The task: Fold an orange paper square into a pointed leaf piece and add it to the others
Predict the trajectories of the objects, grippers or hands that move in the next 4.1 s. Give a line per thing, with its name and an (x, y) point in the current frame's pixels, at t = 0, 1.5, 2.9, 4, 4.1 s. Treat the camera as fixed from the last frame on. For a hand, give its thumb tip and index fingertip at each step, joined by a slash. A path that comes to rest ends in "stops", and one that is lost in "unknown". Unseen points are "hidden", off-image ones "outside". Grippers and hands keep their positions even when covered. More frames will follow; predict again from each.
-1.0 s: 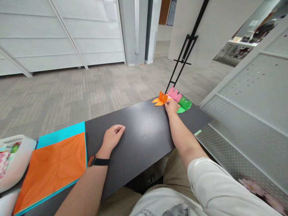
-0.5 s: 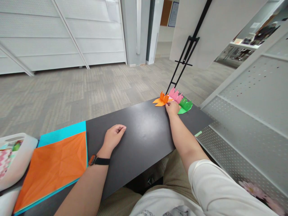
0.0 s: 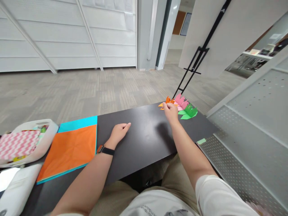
orange paper square: (71, 150) (81, 147) (94, 125) (141, 137) (140, 134)
left hand: (131, 124)/(124, 132) (84, 134)/(84, 125) (76, 108)/(80, 109) (142, 136)/(140, 125) (142, 136)/(138, 124)
right hand: (164, 103)/(162, 108) (144, 118)/(144, 114) (144, 118)/(143, 114) (147, 113)/(147, 110) (147, 112)/(146, 111)

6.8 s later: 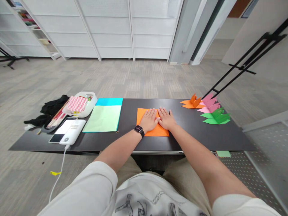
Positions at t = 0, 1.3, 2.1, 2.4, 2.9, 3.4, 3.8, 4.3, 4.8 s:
left hand: (159, 118)/(156, 111) (150, 139)/(156, 132) (150, 124)/(152, 116) (148, 133)/(151, 123) (149, 126)/(151, 117) (149, 128)/(151, 118) (150, 128)/(151, 118) (141, 131)/(145, 123) (141, 140)/(143, 131)
right hand: (158, 118)/(158, 110) (158, 117)/(158, 110) (158, 117)/(158, 110) (158, 117)/(158, 110) (158, 117)/(158, 110) (142, 118)/(144, 111) (152, 123)/(154, 115) (155, 124)/(158, 116) (157, 123)/(158, 116)

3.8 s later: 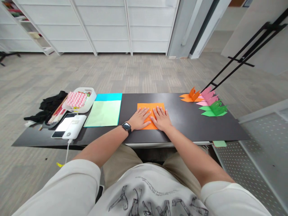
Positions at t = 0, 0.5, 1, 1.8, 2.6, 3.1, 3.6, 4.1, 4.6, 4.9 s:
left hand: (150, 122)/(151, 112) (141, 125)/(145, 117) (142, 133)/(143, 125) (140, 127)/(142, 126) (135, 121)/(138, 121) (136, 121)/(135, 123) (135, 122)/(137, 115) (149, 122)/(150, 115) stops
right hand: (151, 117)/(154, 109) (155, 118)/(158, 110) (156, 117)/(157, 110) (163, 126)/(160, 117) (163, 123)/(161, 122) (164, 121)/(164, 124) (163, 120)/(164, 124) (163, 120)/(165, 124) (148, 122)/(146, 115) (147, 121)/(148, 113)

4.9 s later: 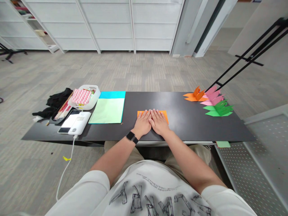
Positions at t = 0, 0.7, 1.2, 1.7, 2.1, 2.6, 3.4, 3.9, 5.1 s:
left hand: (151, 121)/(153, 113) (136, 119)/(136, 111) (142, 122)/(144, 114) (145, 120)/(146, 112) (155, 126)/(154, 122) (155, 125)/(155, 125) (153, 123)/(154, 123) (147, 123)/(149, 123) (148, 126)/(148, 122)
right hand: (150, 119)/(152, 111) (161, 120)/(162, 112) (161, 120)/(162, 112) (162, 120)/(162, 112) (167, 119)/(162, 115) (168, 121)/(162, 116) (164, 122)/(161, 118) (160, 127)/(159, 119) (160, 125)/(160, 125)

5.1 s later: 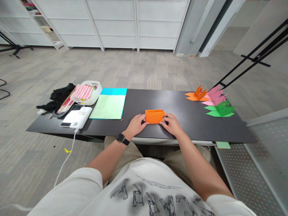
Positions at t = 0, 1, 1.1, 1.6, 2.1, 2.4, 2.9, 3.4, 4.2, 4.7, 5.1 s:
left hand: (147, 123)/(148, 119) (162, 133)/(159, 117) (164, 134)/(165, 120) (146, 122)/(150, 119) (148, 124)/(151, 120) (147, 122)/(151, 120) (147, 121)/(150, 119) (149, 120)/(153, 115) (149, 121)/(152, 115) (157, 131)/(161, 124) (159, 132)/(161, 124)
right hand: (160, 123)/(160, 123) (158, 109)/(157, 111) (157, 109)/(156, 111) (155, 112)/(155, 113) (155, 111)/(155, 112) (155, 112)/(154, 112) (155, 112)/(153, 111) (155, 112)/(153, 112) (160, 123)/(158, 113) (161, 124)/(159, 113) (160, 118)/(164, 108)

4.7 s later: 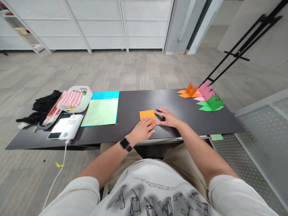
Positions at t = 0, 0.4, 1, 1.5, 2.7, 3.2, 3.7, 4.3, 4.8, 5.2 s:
left hand: (154, 131)/(157, 124) (156, 132)/(157, 124) (155, 132)/(157, 124) (155, 132)/(157, 125) (150, 133)/(152, 127) (139, 129)/(141, 125) (139, 123)/(139, 115) (140, 121)/(139, 112) (141, 121)/(141, 117) (143, 116)/(144, 112)
right hand: (157, 124)/(154, 113) (155, 118)/(158, 108) (154, 112)/(160, 103) (154, 115)/(157, 104) (154, 115)/(154, 108) stops

